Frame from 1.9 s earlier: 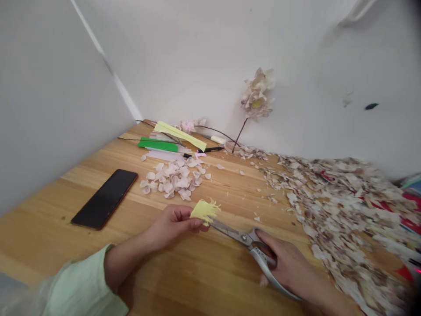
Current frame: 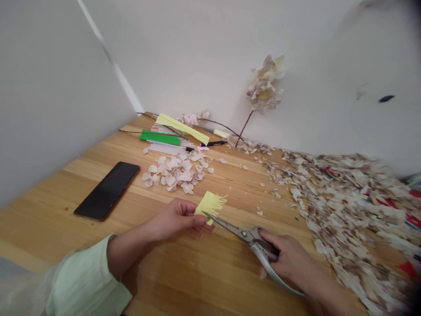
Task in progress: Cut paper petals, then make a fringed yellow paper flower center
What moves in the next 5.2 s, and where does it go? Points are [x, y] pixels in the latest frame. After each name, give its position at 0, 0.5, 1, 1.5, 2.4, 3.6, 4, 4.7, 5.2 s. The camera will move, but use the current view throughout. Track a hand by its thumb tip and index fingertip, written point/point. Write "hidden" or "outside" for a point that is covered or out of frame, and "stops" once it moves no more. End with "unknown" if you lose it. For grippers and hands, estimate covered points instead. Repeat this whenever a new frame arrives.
right hand: [257, 266]/[259, 256] [260, 265]/[253, 237] [257, 263]/[249, 233] [255, 263]/[254, 246] [260, 261]/[262, 253] [260, 266]/[251, 234] [257, 264]/[249, 235] [259, 264]/[262, 251] [263, 266]/[266, 255]

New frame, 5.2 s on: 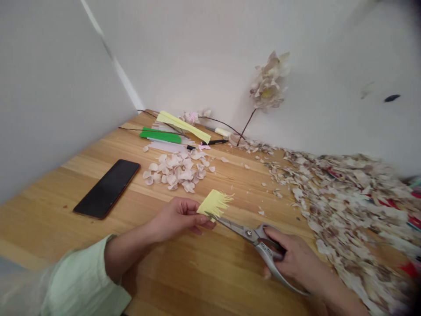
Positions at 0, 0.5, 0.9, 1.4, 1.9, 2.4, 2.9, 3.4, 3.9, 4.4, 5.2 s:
small fringed yellow paper piece: [214, 204] [214, 204] [213, 202] [213, 201] [213, 201] [213, 200] [213, 201] [214, 198] [215, 194] [216, 197] [216, 197]
left hand: [212, 220]/[213, 220] [212, 220]/[212, 221] [212, 216]/[211, 216] [211, 214]/[210, 214] [211, 215]/[211, 214] [212, 217]/[212, 215] [212, 218]/[211, 219] [208, 212]/[205, 212] stops
right hand: [265, 266]/[268, 254] [263, 265]/[267, 255] [262, 266]/[257, 241] [262, 270]/[255, 240] [257, 267]/[254, 242] [258, 267]/[258, 249] [260, 264]/[264, 255] [263, 264]/[267, 254] [262, 268]/[254, 232] [262, 273]/[253, 236] [263, 276]/[251, 233]

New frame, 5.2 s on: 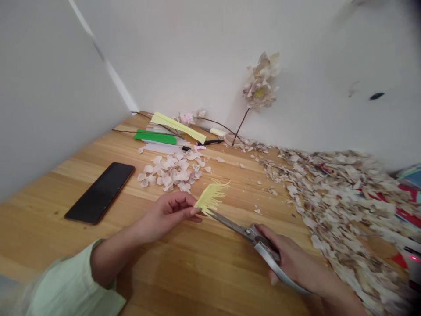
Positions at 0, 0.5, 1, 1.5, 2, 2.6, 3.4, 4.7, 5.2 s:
right hand: [260, 275]/[248, 232] [257, 272]/[247, 233] [259, 268]/[251, 245] [258, 269]/[258, 253] [263, 269]/[263, 254] [263, 270]/[253, 237] [254, 274]/[252, 238] [256, 265]/[257, 246] [261, 264]/[263, 249]

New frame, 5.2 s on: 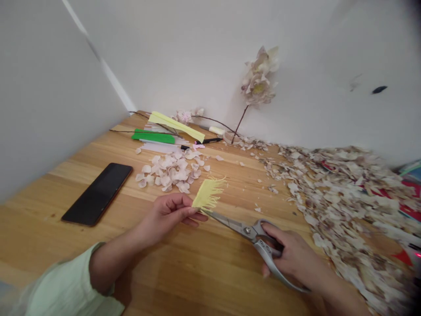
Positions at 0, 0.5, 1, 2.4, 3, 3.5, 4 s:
small fringed yellow paper piece: [209, 193] [208, 194] [193, 175] [203, 165] [217, 152] [228, 208] [223, 210]
silver scissors: [253, 233] [254, 233] [253, 213] [232, 209] [260, 206] stops
left hand: [200, 208]/[196, 213] [199, 208]/[198, 214] [189, 190]/[188, 191] [193, 176]/[195, 181] [207, 155]/[208, 162] [195, 211]/[211, 209] [206, 205]/[204, 195]
right hand: [262, 264]/[264, 248] [263, 261]/[265, 251] [258, 233]/[263, 226] [239, 222]/[229, 215] unknown

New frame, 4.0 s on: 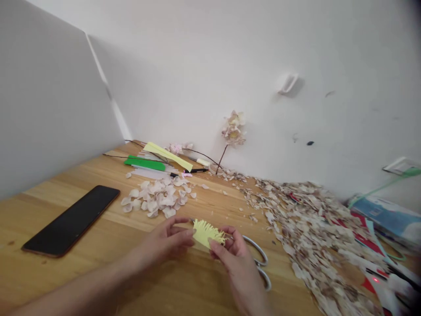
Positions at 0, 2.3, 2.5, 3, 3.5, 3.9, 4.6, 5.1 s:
small fringed yellow paper piece: [208, 235] [202, 254] [202, 259] [194, 237] [194, 237] [195, 238] [195, 236] [201, 253]
white hot glue gun: [391, 283] hidden [395, 257] [293, 243] [283, 248] [323, 234] [258, 253] [278, 241]
left hand: [193, 228]/[191, 221] [195, 250]/[193, 230] [195, 254]/[196, 234] [182, 239]/[186, 223] [224, 239]/[225, 236] outside [180, 247]/[190, 249] [187, 262]/[201, 259]

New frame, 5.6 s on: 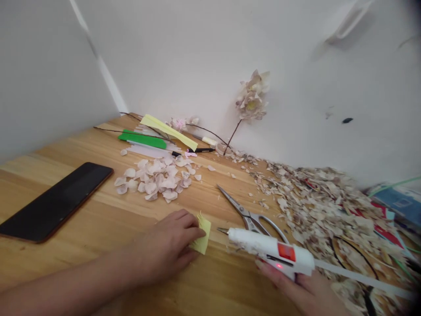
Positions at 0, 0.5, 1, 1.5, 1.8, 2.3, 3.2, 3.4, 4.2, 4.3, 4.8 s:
white hot glue gun: [275, 252] [252, 263] [250, 259] [250, 253] [249, 243] [252, 239] [246, 237] [246, 241] [248, 259] [247, 255] [242, 237]
left hand: [194, 248]/[206, 240] [192, 254]/[206, 258] [193, 256]/[203, 262] [193, 256]/[203, 259] [193, 257]/[202, 260] [193, 257]/[200, 259] [186, 258]/[198, 257] stops
right hand: [257, 261]/[250, 255] [241, 270]/[236, 265] [241, 268]/[238, 260] [242, 260]/[239, 254] [242, 249]/[243, 246] [245, 242]/[247, 241] [241, 241]/[241, 243] [241, 247]/[240, 244] [241, 266]/[238, 257] [240, 263]/[237, 256] [237, 239]/[239, 238]

